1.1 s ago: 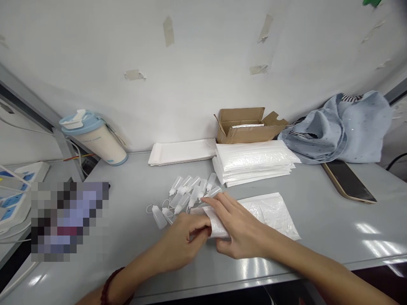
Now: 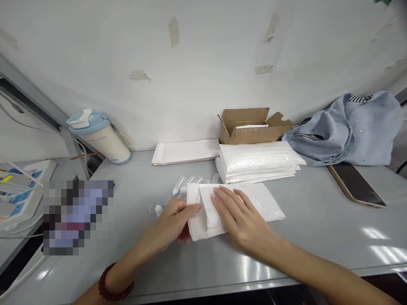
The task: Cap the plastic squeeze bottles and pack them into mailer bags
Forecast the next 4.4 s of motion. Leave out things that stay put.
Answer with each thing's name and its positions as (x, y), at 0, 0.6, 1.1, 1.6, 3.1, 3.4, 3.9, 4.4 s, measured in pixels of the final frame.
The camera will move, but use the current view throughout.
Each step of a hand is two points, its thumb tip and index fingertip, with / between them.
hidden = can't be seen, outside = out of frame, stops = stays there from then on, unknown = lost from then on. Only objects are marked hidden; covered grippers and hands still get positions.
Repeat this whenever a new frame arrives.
white bubble mailer: (237, 208) (254, 208) (280, 219) (282, 198) stops
white bubble mailer: (188, 151) (188, 151) (188, 151) (188, 151) (191, 149) (187, 146) (216, 171) (231, 195)
left hand: (202, 205)/(195, 228) (213, 225)/(216, 210) (235, 211)/(222, 224) (246, 199)/(246, 207) (188, 161)/(187, 154) (180, 154)/(177, 148) (190, 197)/(193, 200) (203, 209)/(205, 204)
right hand: (227, 213)/(213, 195) (231, 211)/(221, 205) (232, 195)/(241, 201) (245, 188)/(242, 189) (229, 201)/(232, 204) (228, 198)/(233, 202) (244, 233)/(229, 234) (241, 208)/(227, 200)

